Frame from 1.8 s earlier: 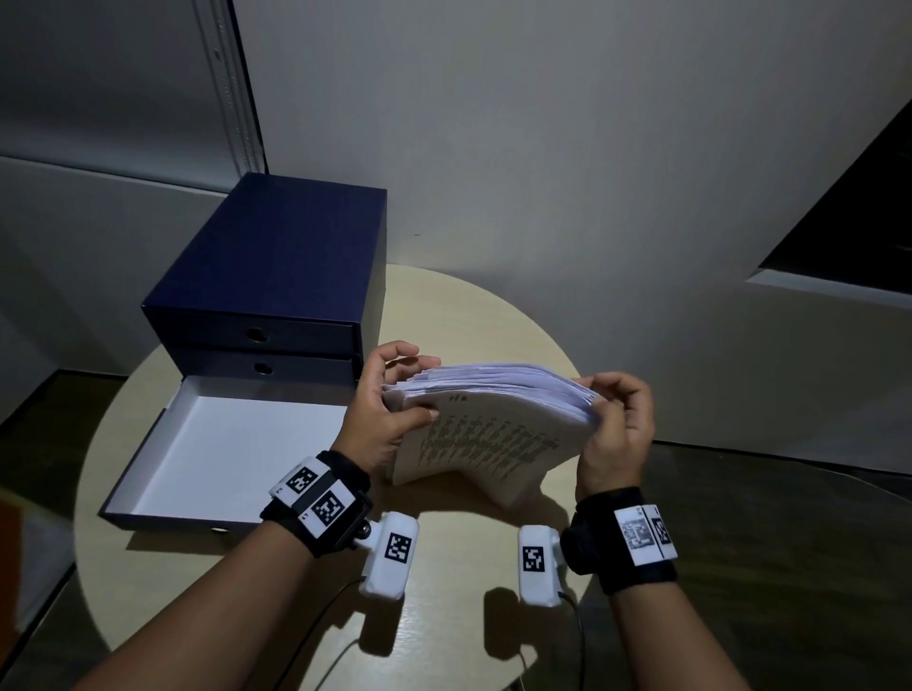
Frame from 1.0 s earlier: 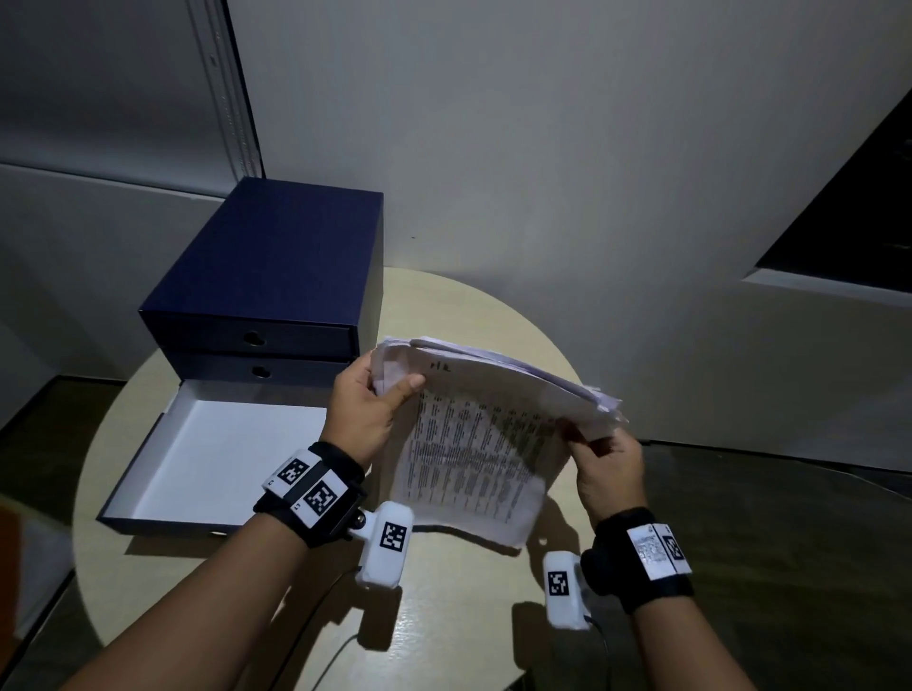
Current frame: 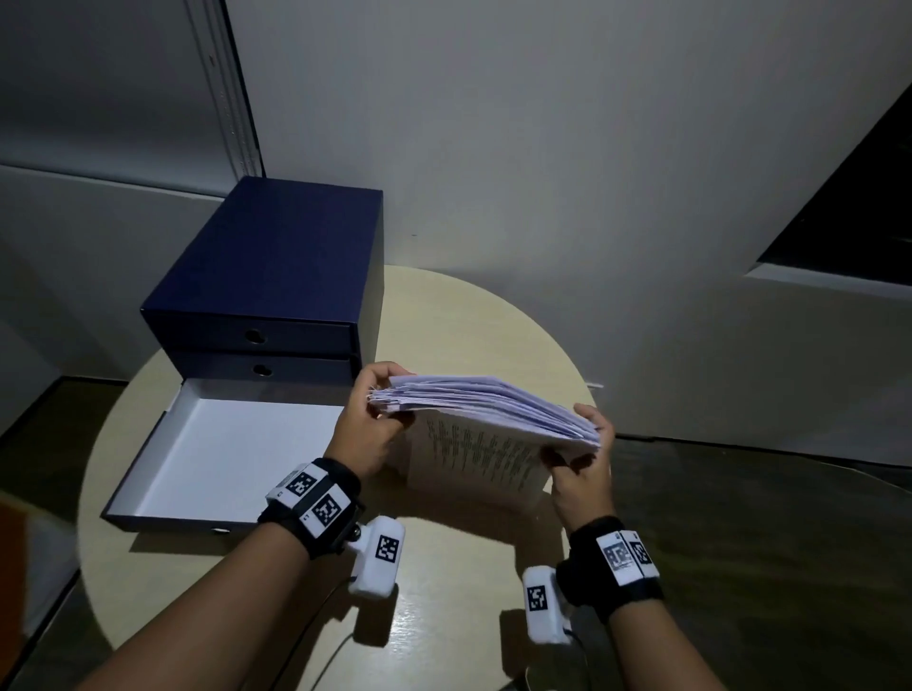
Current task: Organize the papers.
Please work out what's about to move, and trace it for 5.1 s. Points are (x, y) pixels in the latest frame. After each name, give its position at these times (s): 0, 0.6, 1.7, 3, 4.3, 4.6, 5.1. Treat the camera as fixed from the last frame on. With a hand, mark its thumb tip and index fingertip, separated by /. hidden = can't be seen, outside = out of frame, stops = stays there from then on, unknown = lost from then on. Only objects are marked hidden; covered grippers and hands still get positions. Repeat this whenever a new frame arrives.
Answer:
stack of printed white papers: (482, 439) (480, 437) (505, 463) (487, 476) (485, 480) (490, 471) (495, 493)
left hand: (414, 416)/(409, 379) (407, 427)/(400, 370) (416, 440)/(421, 404) (392, 418)/(396, 424) (380, 415)/(387, 424) (399, 490)/(393, 427) (371, 493)/(394, 454)
right hand: (544, 454)/(568, 409) (533, 473)/(548, 432) (609, 441)/(696, 404) (607, 446)/(602, 465) (604, 454)/(612, 458) (573, 521)/(605, 470) (597, 536)/(602, 488)

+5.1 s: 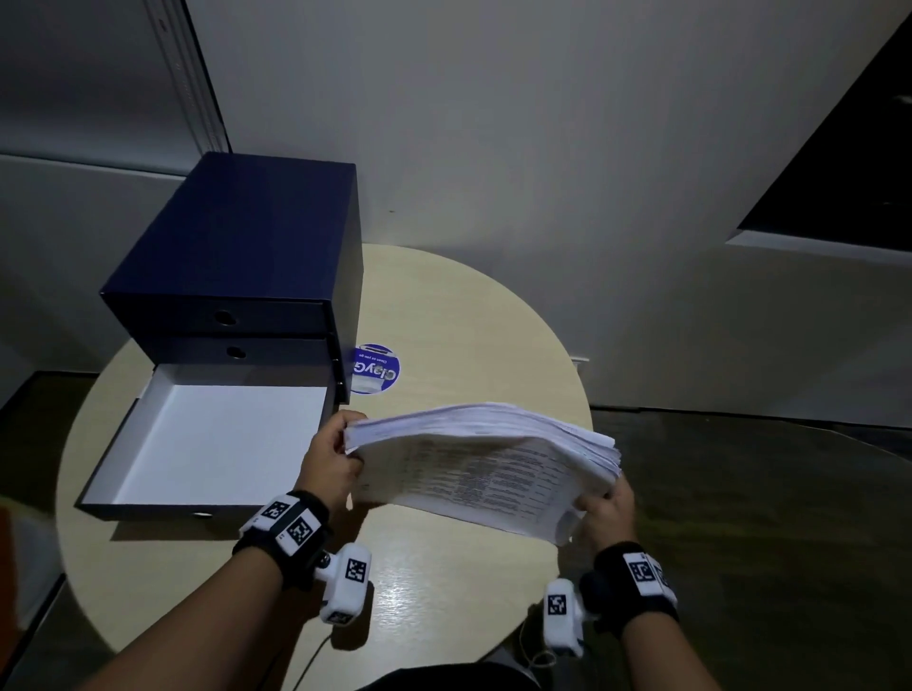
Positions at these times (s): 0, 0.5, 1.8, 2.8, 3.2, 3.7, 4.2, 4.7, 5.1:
stack of printed white papers: (477, 464) (473, 464) (464, 459) (484, 436) (466, 427) (452, 407) (445, 407) (450, 409) (455, 417)
left hand: (352, 470)/(374, 430) (360, 462)/(369, 437) (364, 417)/(358, 403) (462, 405)/(463, 369) (394, 383)/(392, 336) (401, 378)/(381, 343) (368, 328)/(378, 317) (381, 385)/(373, 354) (400, 391)/(378, 360)
right hand: (578, 502)/(582, 455) (574, 485)/(574, 452) (576, 445)/(587, 431) (532, 404)/(508, 377) (531, 390)/(558, 360) (503, 403)/(537, 368) (532, 340)/(525, 348) (510, 407)/(535, 370) (498, 413)/(530, 385)

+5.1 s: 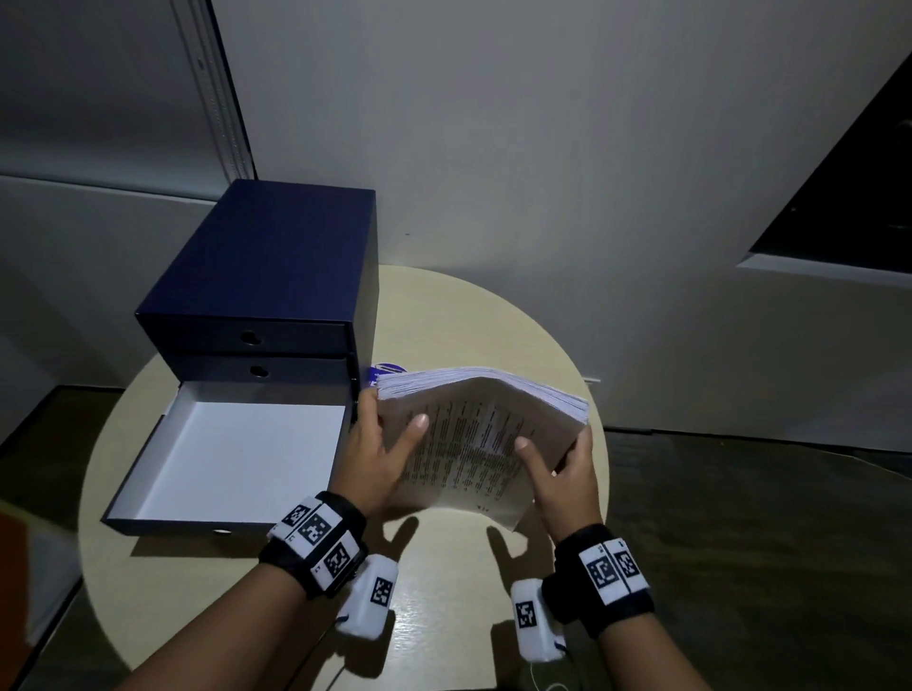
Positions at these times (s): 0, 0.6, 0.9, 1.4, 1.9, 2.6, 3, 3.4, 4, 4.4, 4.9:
stack of printed white papers: (475, 439) (475, 429) (487, 440) (483, 462) (487, 469) (489, 488) (489, 482) (501, 455) (479, 429) (463, 436) (462, 432)
left hand: (422, 413)/(399, 382) (431, 379)/(410, 350) (449, 404)/(436, 344) (402, 441)/(397, 392) (401, 468)/(392, 440) (391, 423)/(398, 432) (414, 454)/(393, 419) (472, 421)/(473, 392) (403, 403)/(408, 356) (403, 419)/(382, 378) (413, 410)/(397, 379)
right hand: (516, 435)/(549, 407) (534, 402)/(559, 374) (554, 424)/(536, 389) (579, 449)/(627, 386) (570, 484)/(581, 462) (605, 459)/(602, 464) (577, 500)/(595, 473) (553, 417)/(534, 397) (550, 405)/(559, 383) (523, 444)/(557, 394) (517, 438)/(536, 410)

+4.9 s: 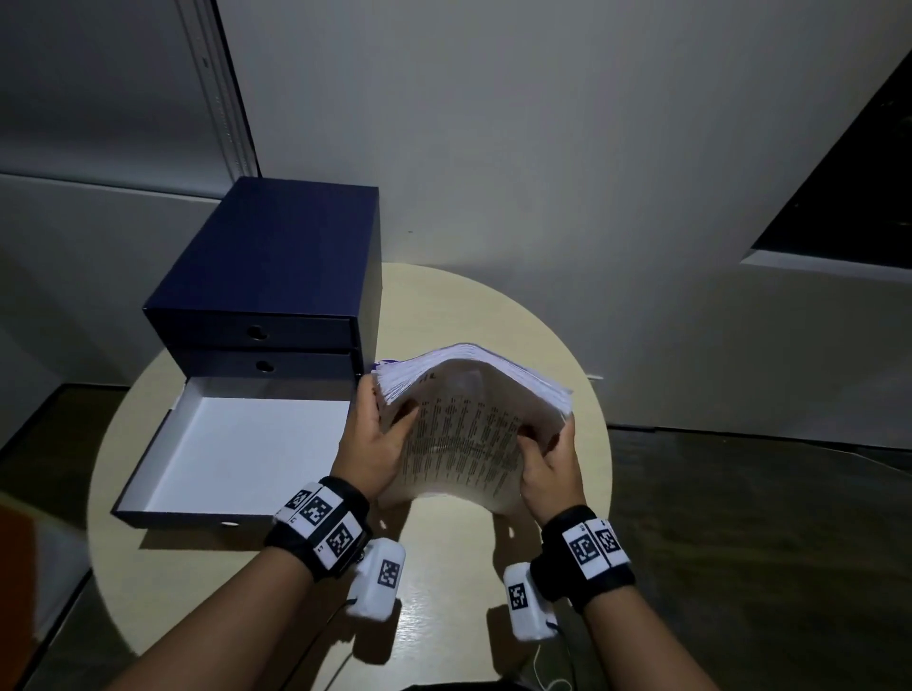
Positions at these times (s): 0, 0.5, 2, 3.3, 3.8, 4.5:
left hand: (419, 403)/(403, 372) (405, 369)/(390, 349) (395, 408)/(402, 373) (404, 399)/(401, 363) (403, 336)/(406, 340) (414, 414)/(398, 373)
right hand: (522, 431)/(540, 403) (528, 403)/(556, 379) (447, 389)/(488, 300) (532, 418)/(547, 387) (564, 353)/(557, 369) (535, 425)/(544, 405)

